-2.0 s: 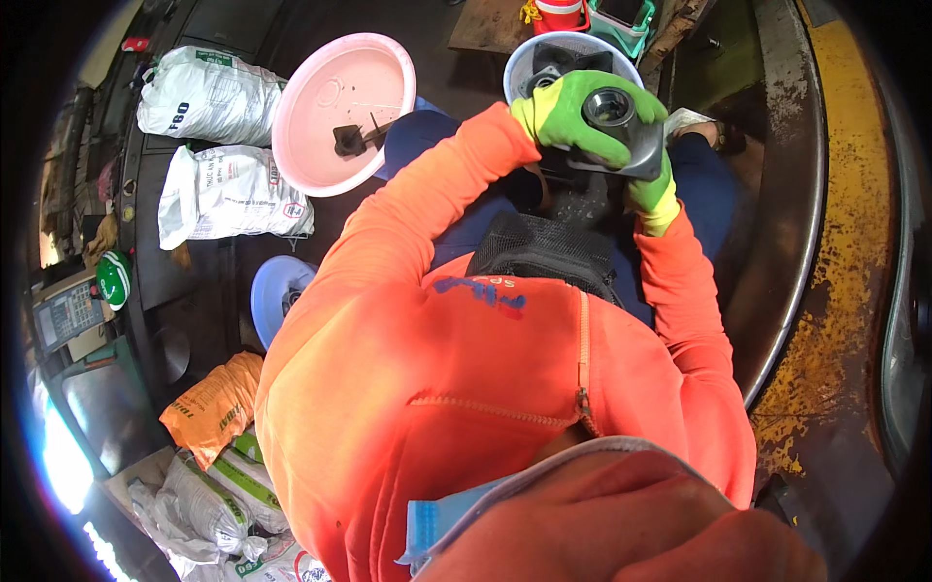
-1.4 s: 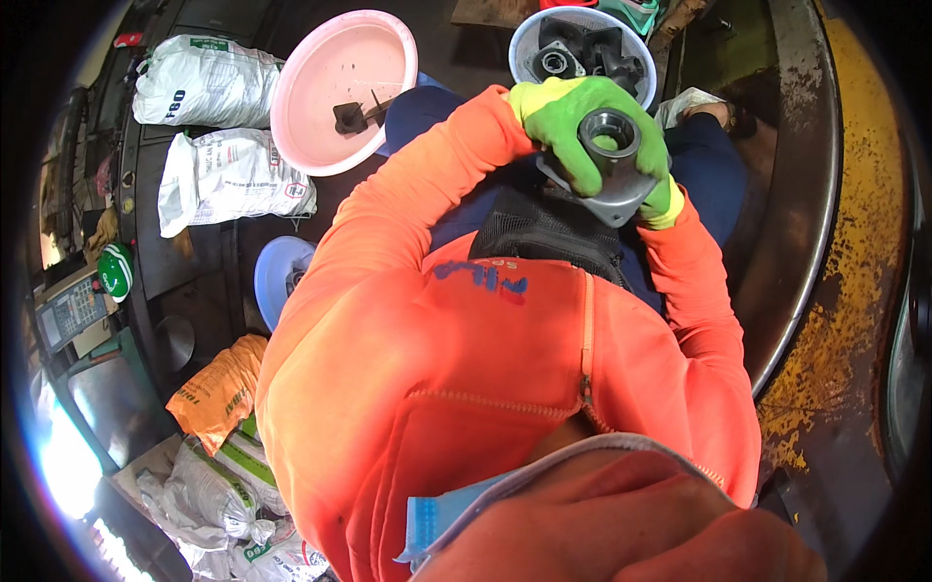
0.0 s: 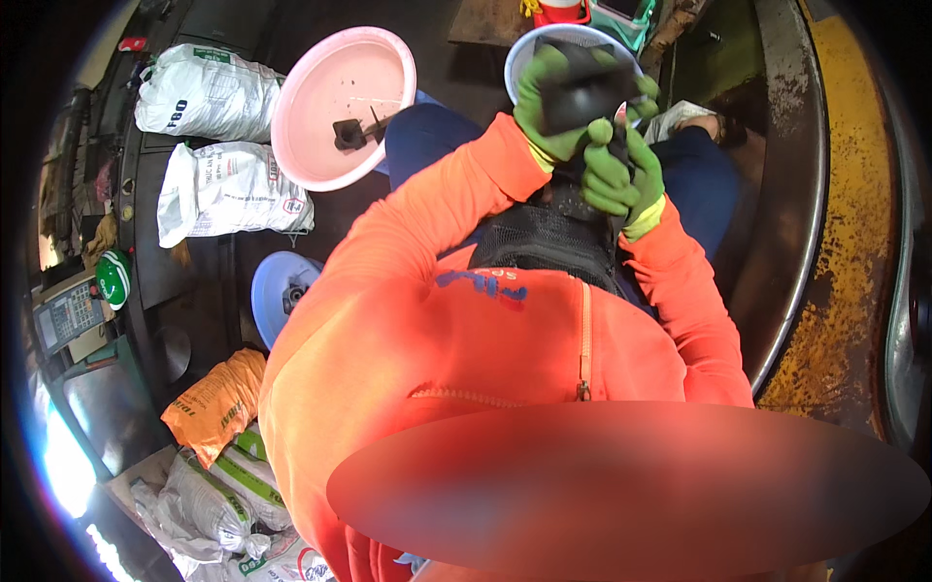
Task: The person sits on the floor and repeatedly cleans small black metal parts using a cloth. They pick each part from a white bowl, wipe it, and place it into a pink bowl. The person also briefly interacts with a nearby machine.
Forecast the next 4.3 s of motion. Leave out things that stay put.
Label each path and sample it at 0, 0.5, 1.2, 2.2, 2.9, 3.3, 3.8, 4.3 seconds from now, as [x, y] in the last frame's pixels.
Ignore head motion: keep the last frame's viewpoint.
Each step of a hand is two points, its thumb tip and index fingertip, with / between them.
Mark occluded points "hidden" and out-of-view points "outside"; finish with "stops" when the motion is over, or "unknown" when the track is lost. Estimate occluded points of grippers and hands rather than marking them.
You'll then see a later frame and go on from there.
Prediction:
black plastic horn with square flange: [585, 90] [575, 117] [521, 80] [496, 108] [548, 80] [611, 112] [601, 133] hidden
small trimming knife: [619, 134] [659, 189] hidden hidden hidden hidden hidden hidden
black molded horn pair on a sprue: hidden hidden hidden hidden hidden hidden [660, 47] [327, 117]
left hand: [623, 116]/[637, 86] [557, 68]/[632, 104] [520, 61]/[543, 62] [486, 70]/[525, 93] [525, 33]/[570, 43] [604, 60]/[640, 65] [624, 137]/[650, 77] [350, 120]/[356, 115]
right hand: [631, 129]/[602, 148] [709, 141]/[698, 123] [815, 538]/[830, 531] unknown

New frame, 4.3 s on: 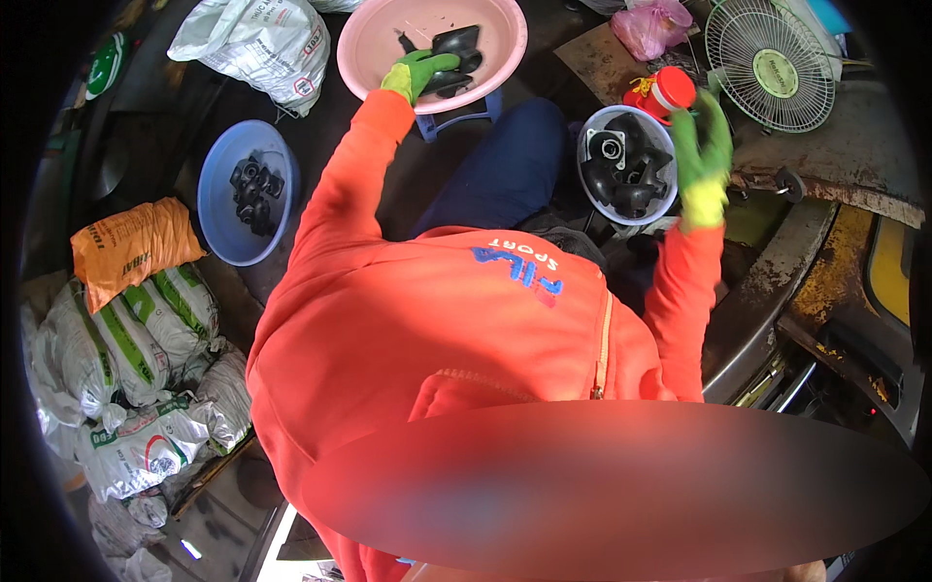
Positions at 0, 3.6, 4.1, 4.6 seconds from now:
yellow sliding machine door with window: [881, 284] [840, 447] [836, 467] [789, 440]
black molded horn pair on a sprue: [453, 60] [472, 58] stops
right hand: [678, 112]/[694, 93] [778, 534]/[786, 550] [732, 490]/[760, 477] [735, 484]/[766, 469]

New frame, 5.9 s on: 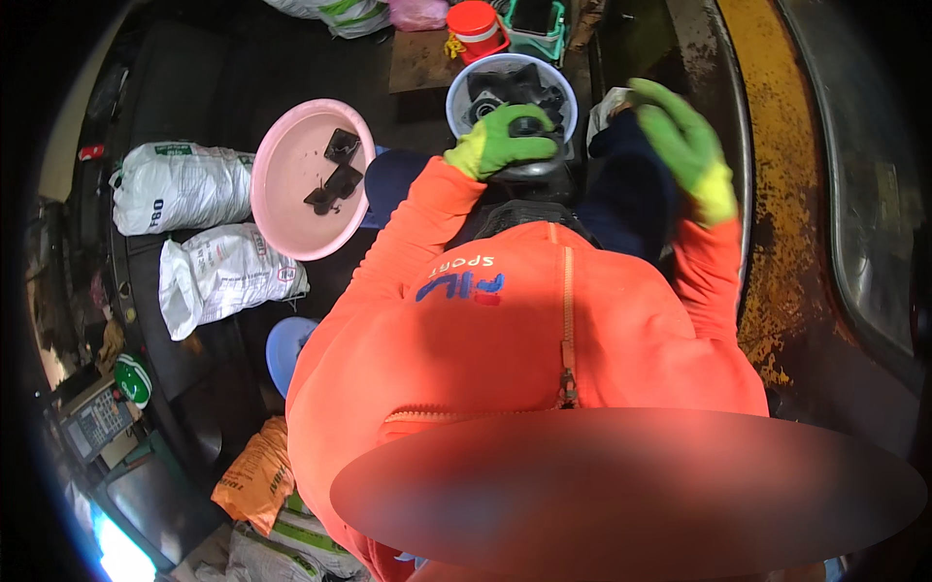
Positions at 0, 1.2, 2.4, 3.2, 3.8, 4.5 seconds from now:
black plastic horn with square flange: [527, 148] [501, 135] [486, 124] [489, 100] [494, 121] [475, 108]
small trimming knife: hidden [570, 118] [532, 135] [547, 130] [543, 113] [530, 117]
left hand: [538, 164]/[550, 151] [443, 105]/[513, 90] [470, 105]/[490, 59] [515, 129]/[443, 41] [473, 104]/[507, 81] [468, 109]/[481, 54]
right hand: [645, 118]/[637, 90] [552, 106]/[553, 92] [534, 139]/[524, 125] [539, 95]/[517, 104] [551, 114]/[540, 96] [531, 128]/[523, 110]

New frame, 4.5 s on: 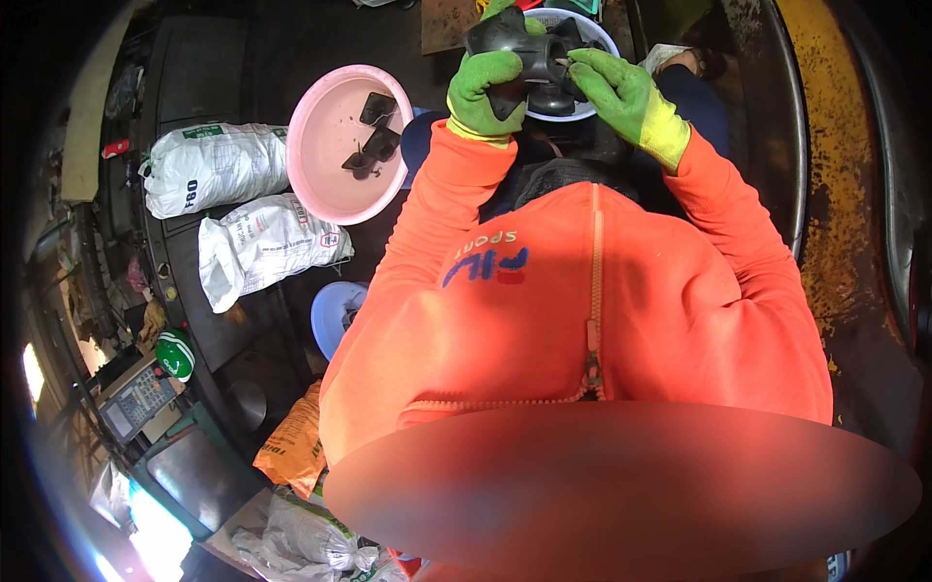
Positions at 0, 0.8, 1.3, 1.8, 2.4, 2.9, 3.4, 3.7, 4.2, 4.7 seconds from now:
black plastic horn with square flange: [513, 58] [520, 54] [478, 48] [394, 220] hidden hidden hidden hidden hidden hidden
black plastic horn with square flange: hidden hidden hidden [523, 72] [523, 72] [529, 69] [556, 75] [582, 80] [587, 84] [577, 123]
small trimming knife: [572, 68] [590, 114] [641, 79] [636, 111] [648, 117] [634, 130] hidden hidden hidden hidden
left hand: [505, 58]/[513, 4] [550, 85]/outside [471, 54]/[466, 2] [397, 228]/[388, 224] [338, 218]/[332, 209] [569, 95]/[546, 85] [576, 84]/[549, 44] [593, 86]/[559, 46] [605, 91]/[574, 57] [579, 128]/[602, 85]
right hand: [574, 80]/[565, 61] [576, 80]/[553, 96] [641, 15]/[615, 13] [630, 69]/[619, 76] [633, 81]/[620, 83] [635, 93]/[623, 88] [577, 108]/[574, 85] [563, 98]/[565, 63] [560, 109]/[553, 77] [567, 154]/[541, 110]

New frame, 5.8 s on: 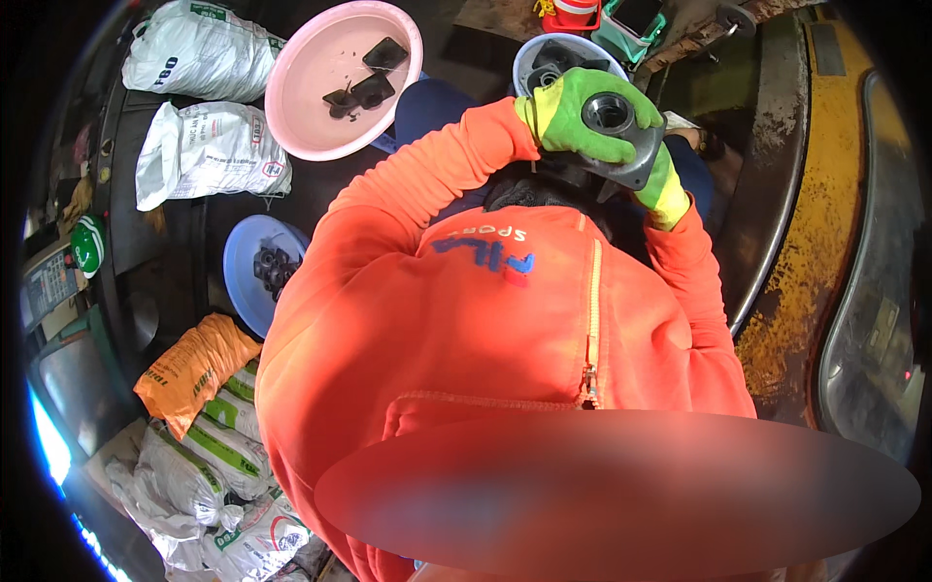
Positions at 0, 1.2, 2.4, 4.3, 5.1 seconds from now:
black plastic horn with square flange: [615, 134] [601, 145] [606, 142] [517, 44] [559, 90]
small trimming knife: hidden hidden hidden [617, 152] [626, 98]
left hand: [619, 156]/[643, 126] [597, 170]/[632, 144] [610, 158]/[632, 136] [584, 71]/[591, 40] [542, 52]/[584, 58]
right hand: [594, 157]/[593, 116] [584, 167]/[578, 125] [574, 161]/[573, 122] [625, 109]/[596, 113] [629, 104]/[627, 87]

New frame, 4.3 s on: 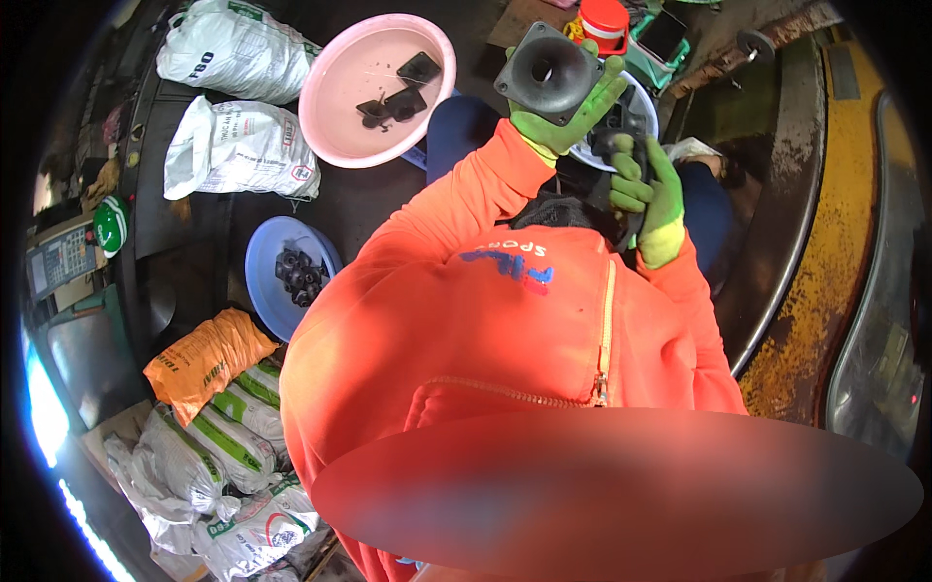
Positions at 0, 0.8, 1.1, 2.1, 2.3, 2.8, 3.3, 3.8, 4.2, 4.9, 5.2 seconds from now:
black plastic horn with square flange: [548, 73] [587, 119] [588, 134] [583, 106] [586, 101] [602, 98] [615, 116] [580, 124] [587, 122] [596, 95] [605, 91]
small trimming knife: [639, 182] [650, 128] [635, 133] [616, 132] [618, 133] [628, 161] [632, 144] [635, 130] [632, 134] [620, 130] [623, 133]
left hand: [610, 102]/[617, 71] [571, 81]/[610, 88] [583, 93]/[618, 101] [578, 101]/[606, 68] [586, 101]/[611, 62] [606, 127]/[612, 52] [591, 146]/[608, 55] [561, 61]/[618, 98] [581, 88]/[622, 78] [601, 98]/[623, 41] [613, 110]/[623, 36]
right hand: [649, 140]/[621, 143] [653, 135]/[651, 118] [640, 145]/[635, 121] [617, 143]/[614, 126] [614, 141]/[607, 124] [632, 137]/[603, 144] [640, 130]/[626, 110] [644, 135]/[637, 117] [631, 143]/[627, 119] [615, 142]/[609, 122] [621, 139]/[604, 128]

